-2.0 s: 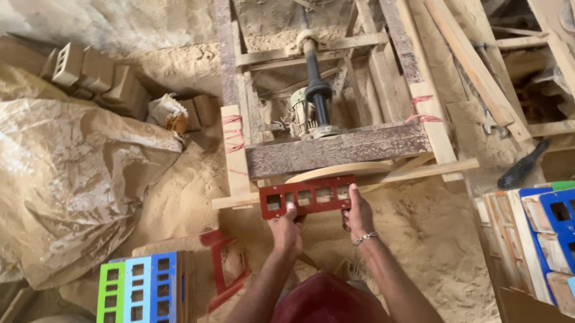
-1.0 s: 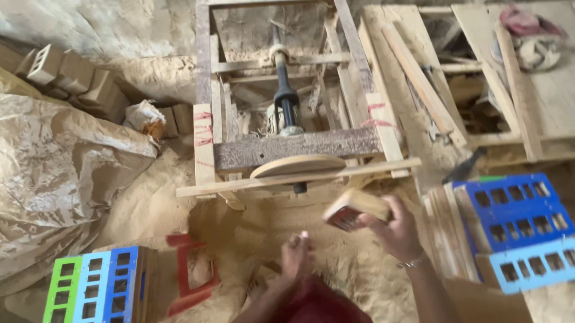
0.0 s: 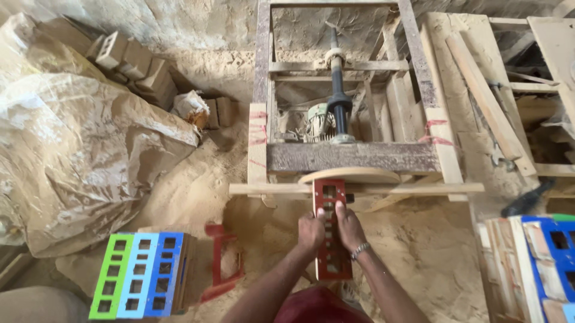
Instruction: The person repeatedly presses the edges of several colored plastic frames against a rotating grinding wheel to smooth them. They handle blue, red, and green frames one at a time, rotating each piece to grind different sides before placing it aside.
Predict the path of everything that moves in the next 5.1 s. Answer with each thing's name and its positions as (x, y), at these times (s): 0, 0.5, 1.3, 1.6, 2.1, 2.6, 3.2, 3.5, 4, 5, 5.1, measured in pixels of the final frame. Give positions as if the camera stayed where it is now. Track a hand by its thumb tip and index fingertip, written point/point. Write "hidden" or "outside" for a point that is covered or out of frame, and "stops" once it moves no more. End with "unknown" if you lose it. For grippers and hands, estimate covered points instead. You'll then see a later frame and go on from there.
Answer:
dark red wooden frame with window cutouts: (332, 229) (357, 232) (401, 225) (392, 266) (378, 212) (356, 227) (363, 221) (352, 234) (340, 266) (326, 231) (318, 228)
left hand: (321, 212)/(326, 220) (347, 212)/(348, 219) (395, 211)/(390, 214) (374, 257)/(369, 246) (351, 203)/(359, 201) (333, 201)/(342, 208) (337, 200)/(345, 204) (340, 209)/(343, 209) (337, 257)/(332, 242) (301, 249)/(315, 254) (288, 240)/(299, 247)
right hand: (339, 203)/(336, 222) (366, 207)/(358, 220) (411, 205)/(398, 219) (397, 246)/(397, 240) (418, 208)/(407, 211) (394, 237)/(371, 248) (401, 225)/(382, 240) (382, 261)/(360, 266) (367, 242)/(361, 236) (348, 195)/(341, 205) (347, 194)/(338, 204)

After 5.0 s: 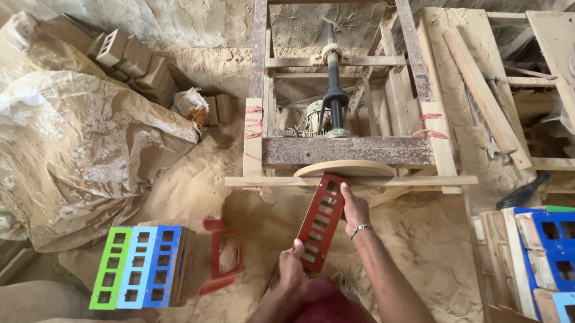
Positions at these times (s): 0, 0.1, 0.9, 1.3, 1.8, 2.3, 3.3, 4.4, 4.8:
dark red wooden frame with window cutouts: (322, 222) (314, 219) (318, 243) (325, 224) (303, 213) (332, 259) (350, 220) (341, 237) (335, 249)
left hand: (297, 239)/(310, 244) (284, 230)/(296, 237) (291, 266)/(292, 259) (303, 244)/(310, 246) (274, 217)/(280, 223) (292, 250)/(291, 229) (330, 195)/(336, 196) (333, 225)/(329, 204) (321, 255)/(315, 246)
right hand: (344, 186)/(337, 196) (343, 185)/(335, 195) (353, 220)/(343, 212) (343, 184)/(340, 192) (340, 187)/(333, 196) (373, 255)/(365, 251) (384, 223)/(373, 229) (365, 254)/(362, 255) (362, 223)/(354, 219)

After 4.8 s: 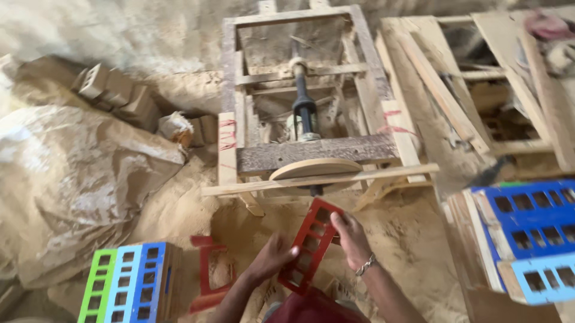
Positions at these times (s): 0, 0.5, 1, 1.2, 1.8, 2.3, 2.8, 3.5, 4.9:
dark red wooden frame with window cutouts: (311, 245) (308, 217) (291, 220) (279, 209) (321, 230) (322, 226) (299, 177) (296, 174) (336, 174)
left hand: (297, 251)/(293, 245) (289, 234)/(302, 238) (264, 231)/(274, 238) (250, 211)/(255, 217) (287, 257)/(292, 252) (297, 251)/(296, 237) (277, 181)/(283, 182) (275, 178)/(279, 182) (317, 176)/(322, 181)
right hand: (333, 216)/(327, 214) (323, 181)/(319, 192) (316, 185)/(310, 198) (315, 192)/(306, 200) (386, 231)/(365, 218) (373, 222)/(355, 216) (336, 172)/(326, 180) (335, 170)/(326, 177) (378, 165)/(367, 171)

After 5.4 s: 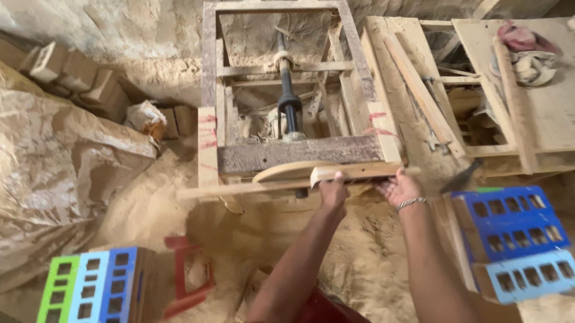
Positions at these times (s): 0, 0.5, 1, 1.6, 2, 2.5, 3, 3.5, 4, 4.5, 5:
dark red wooden frame with window cutouts: (356, 173) (462, 248) (551, 297) outside (570, 216) hidden hidden hidden hidden hidden hidden
dark blue wooden frame with window cutouts: (118, 288) (118, 288) (118, 288) (118, 288) (118, 288) (118, 288) (129, 293) (228, 275) (320, 282) (271, 204) (270, 196)
left hand: (339, 175)/(342, 181) (388, 258)/(389, 239) (434, 267)/(433, 252) (317, 251)/(319, 248) (283, 272)/(279, 283) (207, 286)/(206, 290) (158, 303)/(142, 306) (235, 276)/(240, 281) (282, 285)/(282, 279) (245, 211)/(247, 214) (247, 206)/(249, 206)
right hand: (400, 170)/(386, 175) (514, 269)/(485, 240) outside/(559, 309) outside (511, 191)/(524, 179) (415, 187)/(420, 175) (338, 300)/(336, 275) (295, 311)/(295, 269) (359, 288)/(354, 286) (319, 193)/(303, 215) (316, 185)/(307, 206)

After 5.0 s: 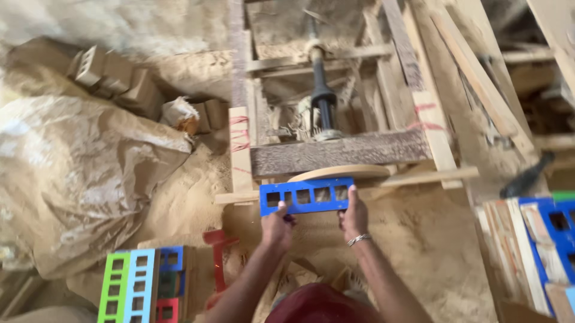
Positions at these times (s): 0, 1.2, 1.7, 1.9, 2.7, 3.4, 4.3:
dark blue wooden frame with window cutouts: (306, 196) (392, 286) (329, 237) (324, 234) (388, 227) (333, 244) (331, 198)
left hand: (283, 203)/(284, 203) (367, 284)/(362, 255) (314, 220)/(322, 220) (311, 214)/(317, 217) (379, 209)/(380, 213) (303, 246)/(300, 237) (309, 208)/(304, 199)
right hand: (353, 186)/(343, 206) (397, 264)/(401, 250) (333, 209)/(326, 214) (325, 201)/(323, 212) (395, 196)/(383, 207) (376, 239)/(373, 236) (378, 187)/(370, 208)

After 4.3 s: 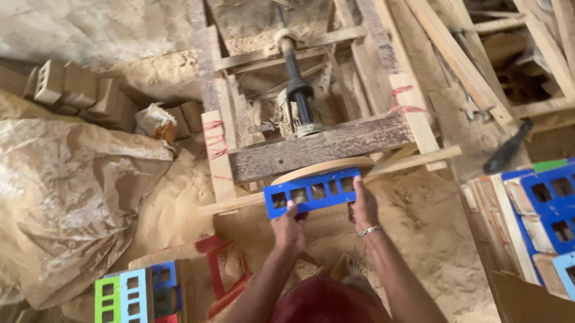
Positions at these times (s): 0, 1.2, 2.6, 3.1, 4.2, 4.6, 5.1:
dark blue wooden frame with window cutouts: (313, 193) (336, 258) (391, 224) (366, 224) (348, 199) (348, 222) (343, 269)
left hand: (291, 204)/(286, 196) (323, 243)/(328, 242) (382, 207)/(381, 206) (335, 220)/(335, 213) (320, 195)/(324, 191) (326, 196)/(333, 198) (342, 252)/(333, 238)
right hand: (358, 177)/(353, 199) (337, 226)/(340, 235) (392, 200)/(384, 205) (408, 216)/(393, 216) (389, 193)/(376, 204) (385, 241)/(356, 252) (362, 239)/(356, 236)

